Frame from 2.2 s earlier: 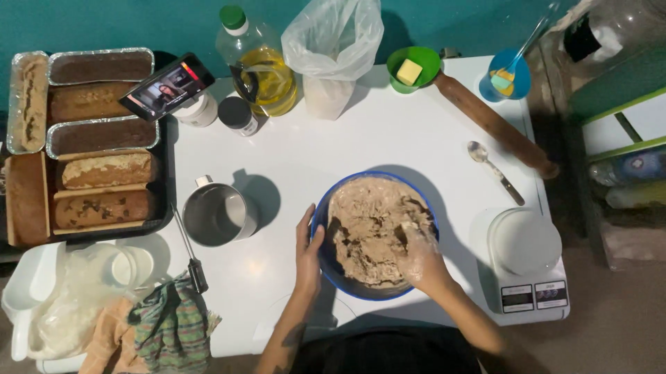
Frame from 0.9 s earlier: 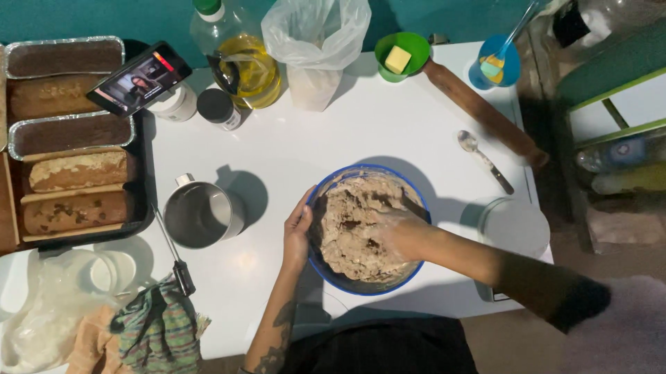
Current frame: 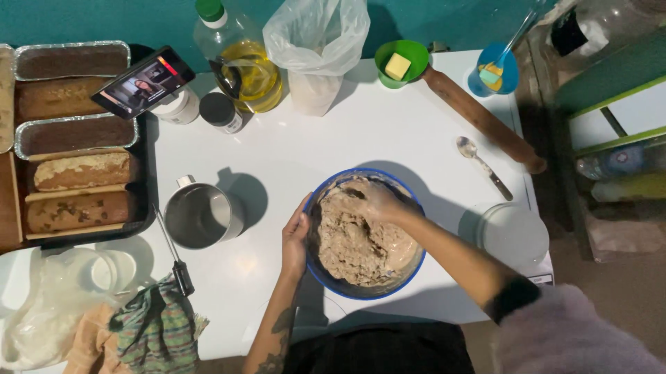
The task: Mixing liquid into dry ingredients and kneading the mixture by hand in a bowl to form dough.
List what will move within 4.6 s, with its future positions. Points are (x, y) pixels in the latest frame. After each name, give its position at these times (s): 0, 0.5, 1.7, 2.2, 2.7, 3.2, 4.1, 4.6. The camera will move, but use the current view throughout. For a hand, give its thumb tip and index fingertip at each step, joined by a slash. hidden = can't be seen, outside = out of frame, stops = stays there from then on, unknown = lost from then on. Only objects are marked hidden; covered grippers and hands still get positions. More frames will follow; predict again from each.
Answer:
left hand: (305, 212)/(311, 196) (303, 200)/(315, 187) (301, 229)/(299, 211) (308, 219)/(312, 200) (305, 202)/(313, 189) (307, 203)/(316, 188) (320, 187)/(332, 178) (323, 188)/(334, 177)
right hand: (343, 207)/(349, 186) (359, 258)/(342, 238) (358, 224)/(357, 220) (336, 203)/(353, 180) (380, 258)/(365, 232) (367, 230)/(363, 226) (354, 270)/(332, 245) (361, 240)/(348, 235)

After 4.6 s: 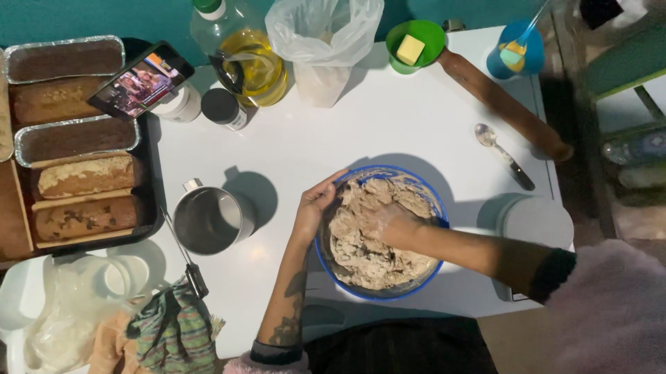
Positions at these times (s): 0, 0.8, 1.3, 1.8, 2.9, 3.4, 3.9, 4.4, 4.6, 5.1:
left hand: (336, 184)/(347, 172) (329, 225)/(323, 200) (318, 195)/(326, 179) (338, 187)/(350, 176) (319, 237)/(322, 212) (321, 233)/(318, 214) (318, 207)/(321, 192) (329, 185)/(337, 173) (331, 185)/(338, 173) (323, 201)/(327, 184)
right hand: (377, 233)/(363, 229) (386, 227)/(371, 225) (343, 218)/(330, 205) (400, 265)/(376, 255) (372, 259)/(351, 249) (378, 269)/(362, 248) (347, 204)/(343, 181) (413, 257)/(393, 253) (390, 237)/(366, 229) (395, 244)/(379, 222)

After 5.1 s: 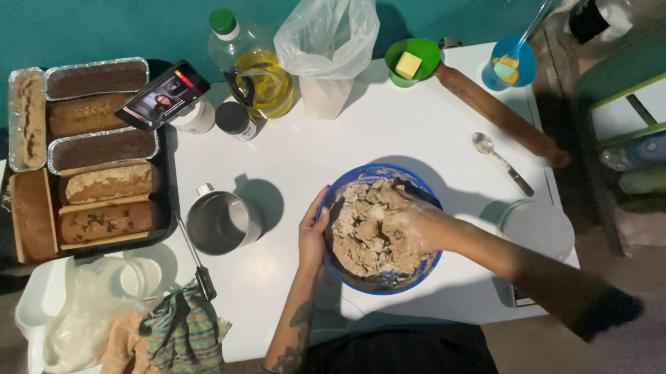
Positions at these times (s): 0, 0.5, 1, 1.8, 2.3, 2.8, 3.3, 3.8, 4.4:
light brown dough: (378, 229) (383, 237) (379, 228) (385, 235) (382, 237) (380, 244) (377, 239) (376, 236) (376, 246)
left hand: (327, 207)/(331, 190) (329, 196)/(335, 185) (331, 191)/(336, 180) (327, 216)/(330, 201) (329, 210)/(334, 196) (334, 189)/(343, 179) (336, 193)/(344, 183) (327, 226)/(319, 204) (336, 185)/(346, 175)
right hand: (397, 248)/(382, 227) (385, 275)/(374, 264) (373, 230)/(370, 227) (347, 241)/(344, 229) (364, 188)/(364, 194) (389, 274)/(375, 258) (377, 237)/(363, 234) (387, 221)/(383, 192) (386, 273)/(373, 258)

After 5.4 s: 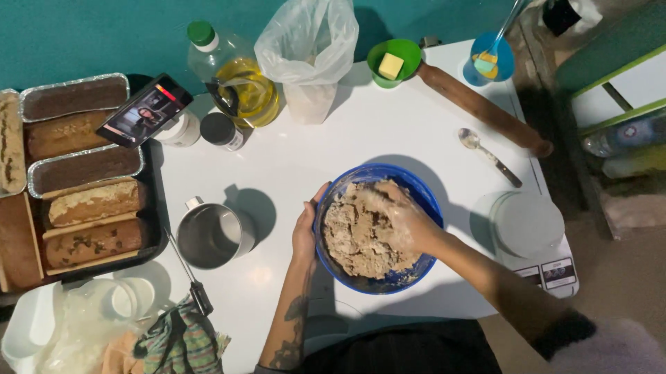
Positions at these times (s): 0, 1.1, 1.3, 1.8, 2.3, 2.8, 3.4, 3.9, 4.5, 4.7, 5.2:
left hand: (307, 198)/(329, 183) (321, 227)/(316, 213) (318, 208)/(318, 195) (332, 185)/(337, 176) (331, 187)/(335, 175) (313, 229)/(314, 207) (312, 232)/(318, 210) (284, 242)/(321, 209) (322, 236)/(321, 217) (318, 218)/(320, 202) (330, 193)/(337, 181)
right hand: (379, 230)/(359, 196) (335, 217)/(341, 195) (337, 238)/(334, 220) (402, 268)/(374, 244) (360, 226)/(356, 205) (364, 232)/(344, 201) (374, 234)/(361, 215) (367, 271)/(353, 264) (350, 212)/(346, 199) (330, 236)/(339, 231) (404, 271)/(374, 259)

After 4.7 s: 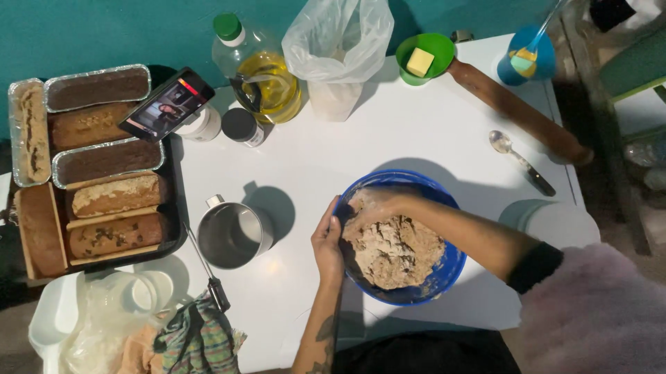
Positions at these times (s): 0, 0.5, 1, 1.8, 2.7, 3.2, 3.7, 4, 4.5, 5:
light brown dough: (393, 241) (393, 238) (387, 233) (385, 226) (385, 229) (387, 233) (385, 230) (387, 229) (391, 236) (392, 240)
left hand: (336, 214)/(337, 198) (348, 189)/(355, 176) (346, 191)/(352, 177) (330, 232)/(329, 210) (334, 220)/(332, 200) (330, 215)/(332, 197) (310, 222)/(330, 196) (315, 223)/(331, 197) (338, 213)/(336, 197) (349, 186)/(352, 174)
right hand: (347, 232)/(355, 228) (422, 271)/(391, 257) (378, 240)/(378, 239) (361, 227)/(343, 198) (399, 234)/(413, 195) (366, 237)/(360, 222) (351, 246)/(343, 233) (356, 252)/(348, 233) (347, 217)/(351, 201) (392, 270)/(366, 243)

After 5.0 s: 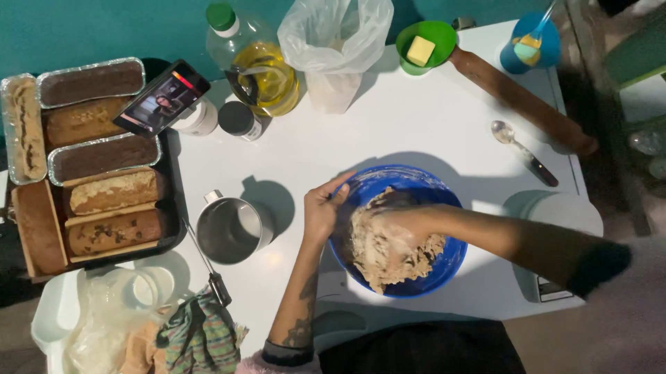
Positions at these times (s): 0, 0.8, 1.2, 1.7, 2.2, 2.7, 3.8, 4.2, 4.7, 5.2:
blue mixing bowl: (399, 231) (395, 225) (393, 240) (393, 249) (397, 235) (394, 228) stops
light brown dough: (393, 240) (385, 223) (382, 236) (384, 246) (390, 233) (386, 234) (382, 233) (381, 222) (390, 230) (377, 222)
left hand: (349, 186)/(352, 174) (344, 186)/(347, 173) (340, 200)/(343, 186) (338, 209)/(340, 197) (335, 225)/(336, 205) (345, 178)/(353, 166) (343, 183)/(349, 171) (343, 185)/(348, 173) (344, 201)/(343, 182) (329, 191)/(336, 176)
right hand: (394, 271)/(367, 244) (383, 216)/(381, 203) (396, 276)/(387, 244) (395, 251)/(377, 222) (365, 201)/(366, 192) (386, 252)/(366, 240) (382, 259)/(368, 220) (376, 230)/(359, 216) (398, 258)/(390, 204) (356, 247)/(348, 225)

